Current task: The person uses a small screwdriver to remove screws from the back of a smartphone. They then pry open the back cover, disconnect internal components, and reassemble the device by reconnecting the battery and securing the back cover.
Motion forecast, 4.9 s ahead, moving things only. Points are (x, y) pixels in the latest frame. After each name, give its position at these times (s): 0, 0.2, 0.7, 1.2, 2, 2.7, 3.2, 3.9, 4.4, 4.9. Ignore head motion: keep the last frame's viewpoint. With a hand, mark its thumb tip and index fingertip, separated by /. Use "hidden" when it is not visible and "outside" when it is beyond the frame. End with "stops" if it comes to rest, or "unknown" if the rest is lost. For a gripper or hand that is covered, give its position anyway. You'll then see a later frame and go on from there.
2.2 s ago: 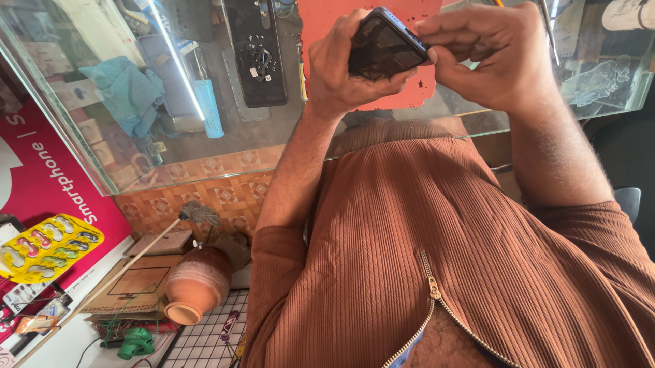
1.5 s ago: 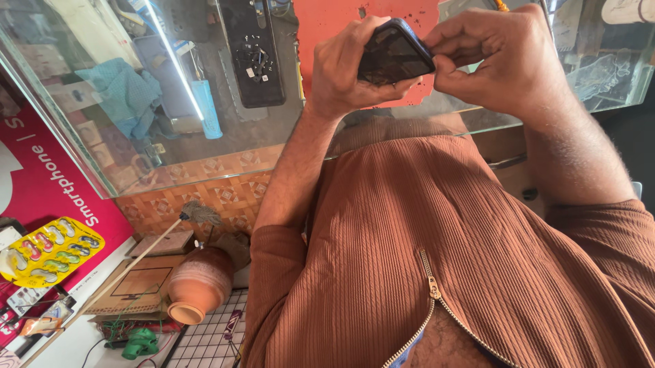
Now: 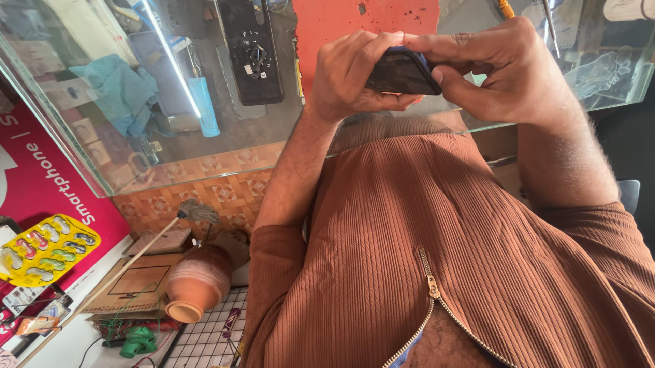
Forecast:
blue-edged smartphone without back cover: (401, 72) (403, 72) (408, 69) (408, 67) (406, 81) (419, 17) (368, 29) (372, 31) stops
left hand: (426, 97)/(395, 34) (427, 99)/(397, 36) (428, 99)/(400, 31) (428, 98)/(404, 29) (427, 107)/(410, 45) (368, 27)/outside (379, 11)/outside (392, 22)/outside (401, 29)/outside (392, 29)/outside
right hand: (441, 70)/(419, 44) (441, 70)/(418, 40) (448, 68)/(426, 34) (450, 63)/(432, 32) (447, 73)/(438, 60) (470, 18)/outside (417, 62)/(407, 33) (417, 71)/(402, 44) (418, 68)/(408, 42) (416, 62)/(407, 39)

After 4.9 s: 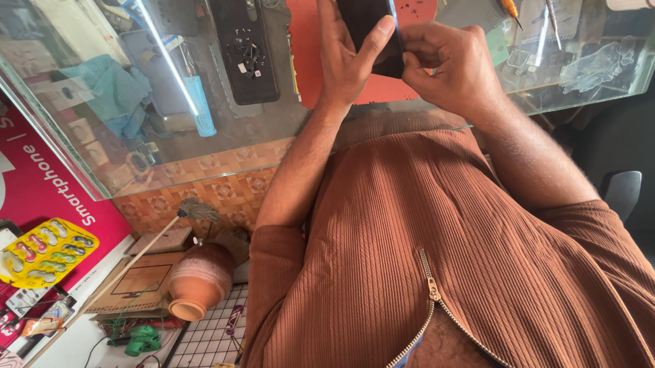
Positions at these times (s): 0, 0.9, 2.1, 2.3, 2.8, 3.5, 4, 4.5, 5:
blue-edged smartphone without back cover: (370, 29) (381, 31) (384, 33) (384, 37) (392, 39) (371, 58) (388, 42) (380, 38) (386, 45)
left hand: (387, 24)/outside (401, 41)/outside (411, 63)/outside (411, 66)/outside (413, 72)/outside (330, 72)/(404, 57) (398, 87)/outside (396, 69)/outside (399, 72)/outside
right hand: (412, 57)/(403, 34) (418, 34)/(421, 28) (429, 32)/(433, 5) (420, 35)/(428, 7) (451, 18)/(434, 7) (472, 8)/(432, 2) (446, 25)/(429, 4) (436, 25)/(418, 7) (446, 39)/(425, 16)

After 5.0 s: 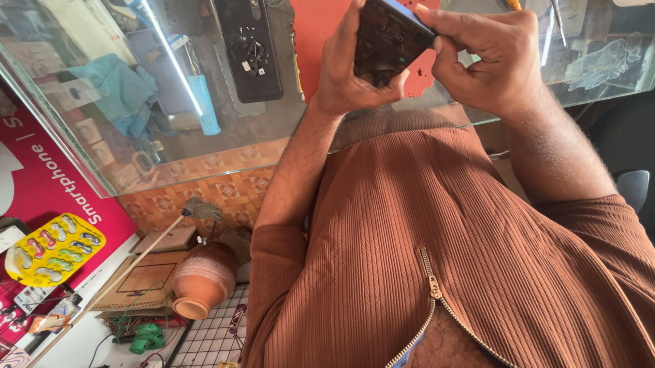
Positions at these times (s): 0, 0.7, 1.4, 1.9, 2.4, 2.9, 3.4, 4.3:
blue-edged smartphone without back cover: (390, 42) (399, 48) (380, 48) (381, 61) (394, 70) (398, 47) (383, 35) (394, 53)
left hand: (403, 69)/outside (406, 75)/(384, 6) (385, 88)/outside (334, 75)/(423, 62) (350, 84)/(424, 86) (405, 95)/outside (416, 58)/outside (432, 70)/(390, 23)
right hand: (450, 35)/(429, 12) (458, 53)/(434, 18) (448, 32)/outside (466, 17)/(459, 5) (420, 20)/(429, 5) (460, 43)/(473, 2) (436, 36)/(418, 15) (451, 59)/(435, 45)

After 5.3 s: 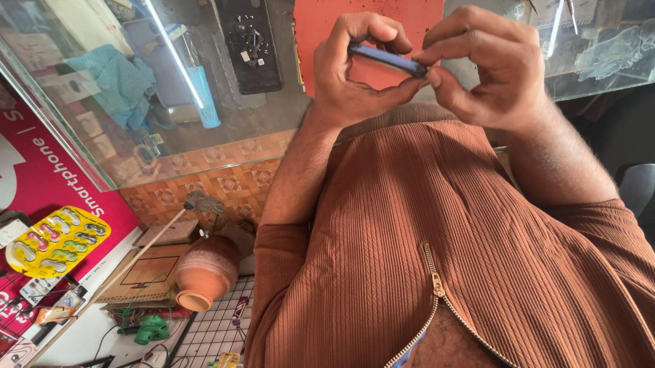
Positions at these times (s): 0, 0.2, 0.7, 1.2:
left hand: (425, 79)/(384, 38) (429, 70)/(384, 31) (428, 72)/(389, 35) (429, 82)/(405, 56)
right hand: (427, 66)/(428, 57) (434, 54)/(429, 46) (441, 56)/(439, 47) (447, 73)/(440, 61)

